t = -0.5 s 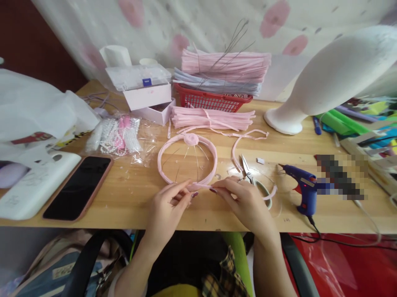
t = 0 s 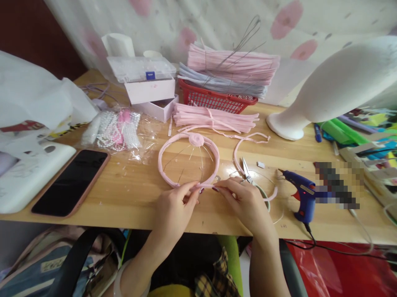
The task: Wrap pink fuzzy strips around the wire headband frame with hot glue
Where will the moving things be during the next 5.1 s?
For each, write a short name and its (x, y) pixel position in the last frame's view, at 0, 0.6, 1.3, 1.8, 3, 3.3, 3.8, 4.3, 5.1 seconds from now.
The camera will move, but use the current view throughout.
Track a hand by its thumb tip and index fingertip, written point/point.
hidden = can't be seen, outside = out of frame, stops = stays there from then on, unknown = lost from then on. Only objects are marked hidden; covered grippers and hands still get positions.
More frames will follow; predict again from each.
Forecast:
pink fuzzy strip: (211, 186) (211, 184) (206, 195) (211, 195) (217, 198) (217, 199) (215, 200) stops
pink round wire headband frame: (189, 161) (188, 160) (188, 166) (192, 165) (199, 169) stops
left hand: (197, 189)/(200, 185) (192, 188)/(197, 189) (190, 198)/(192, 193) (195, 194)/(203, 190) (197, 197)/(201, 195) (201, 198)/(206, 196) (199, 196)/(201, 192) (196, 196)/(199, 193) (194, 195)/(200, 196)
right hand: (219, 186)/(213, 188) (218, 184)/(212, 186) (214, 194)/(208, 196) (220, 195)/(214, 197) (226, 196)/(219, 198) (223, 199)/(215, 200) (223, 199)/(216, 201) (220, 200)/(212, 201) (223, 197)/(216, 198)

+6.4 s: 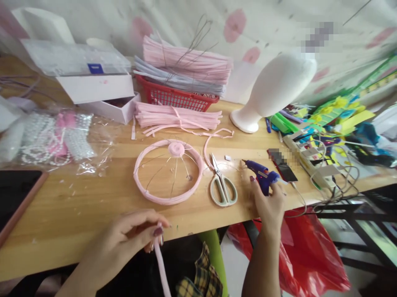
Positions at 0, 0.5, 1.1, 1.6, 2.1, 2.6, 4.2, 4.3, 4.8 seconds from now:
pink fuzzy strip: (163, 272) (183, 271) (184, 250) (186, 253) (186, 254) (185, 251) (189, 242) (198, 242) (183, 242)
blue hot glue gun: (263, 175) (246, 188) (212, 216) (210, 216) (210, 217) (207, 216) (257, 172) stops
left hand: (158, 227)/(164, 230) (166, 207)/(171, 208) (167, 214)/(171, 219) (167, 215)/(171, 219) (167, 215)/(170, 220) (167, 216)/(170, 221) (173, 225)/(165, 229) (179, 230)/(167, 230) (180, 236)/(174, 244)

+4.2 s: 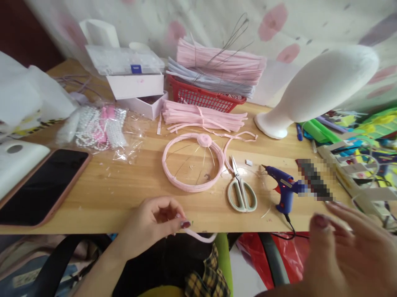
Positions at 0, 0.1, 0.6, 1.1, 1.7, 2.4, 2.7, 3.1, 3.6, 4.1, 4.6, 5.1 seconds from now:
pink fuzzy strip: (205, 239) (215, 241) (199, 239) (195, 227) (201, 191) (204, 192) (207, 192) (209, 192) stops
left hand: (191, 220)/(182, 222) (197, 225)/(184, 224) (197, 232)/(190, 238) (189, 210)/(177, 225) (185, 196)/(191, 183) (190, 193)/(193, 186) (199, 192)/(200, 188) (198, 191)/(203, 190) (196, 192)/(202, 191) (198, 191)/(198, 193) stops

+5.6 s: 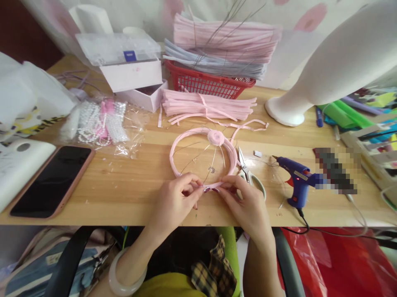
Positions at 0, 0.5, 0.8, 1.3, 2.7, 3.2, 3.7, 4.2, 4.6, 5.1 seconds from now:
pink fuzzy strip: (216, 186) (216, 186) (215, 185) (215, 185) (201, 201) stops
pink round wire headband frame: (203, 158) (203, 158) (203, 158) (203, 158) (192, 155) stops
left hand: (202, 189)/(200, 191) (202, 188)/(199, 191) (203, 187)/(202, 188) (167, 185)/(175, 182) (198, 216)/(193, 222) (208, 241)/(187, 234) (210, 247)/(196, 248) (201, 230)/(194, 243) (197, 227)/(191, 238) (196, 221)/(191, 228)
right hand: (218, 187)/(219, 183) (218, 187)/(218, 184) (216, 187)/(217, 184) (217, 187)/(217, 184) (213, 210)/(212, 224) (197, 225)/(205, 242) (216, 228)/(214, 245) (200, 253)/(202, 243) (198, 242)/(201, 241) (209, 229)/(207, 224)

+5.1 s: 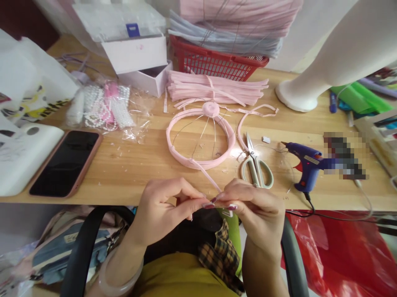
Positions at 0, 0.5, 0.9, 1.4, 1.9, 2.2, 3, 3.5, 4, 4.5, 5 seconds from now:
left hand: (208, 199)/(204, 206) (210, 205)/(205, 215) (213, 207)/(204, 213) (210, 213)/(204, 218) (209, 212)/(203, 216) (205, 207)/(198, 213) (206, 206)/(201, 210) (209, 216)/(206, 221) (216, 215)/(207, 215) (199, 180)/(194, 193) (189, 166)/(190, 159)
right hand: (222, 206)/(220, 201) (213, 215)/(214, 216) (219, 212)/(217, 212) (214, 223)/(212, 223) (215, 215)/(212, 215) (206, 209)/(210, 214) (217, 203)/(217, 211) (203, 218)/(213, 229) (229, 210)/(235, 230) (238, 189)/(232, 204) (217, 178)/(211, 178)

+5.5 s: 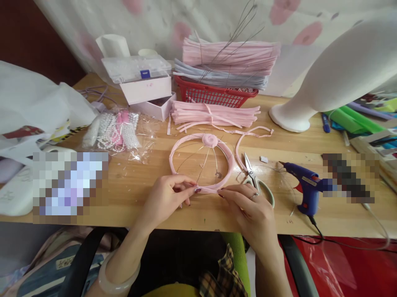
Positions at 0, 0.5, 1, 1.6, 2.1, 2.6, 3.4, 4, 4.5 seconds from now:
pink fuzzy strip: (215, 191) (216, 187) (219, 186) (222, 209) (221, 211) stops
blue hot glue gun: (308, 181) (308, 181) (308, 181) (308, 181) (284, 191) (248, 207) (243, 207) stops
left hand: (196, 188)/(198, 188) (194, 189)/(198, 191) (186, 186)/(190, 187) (205, 199)/(211, 195) (202, 199)/(209, 198) stops
right hand: (231, 195)/(217, 196) (233, 188)/(219, 191) (232, 188)/(226, 181) (248, 204)/(245, 206) unknown

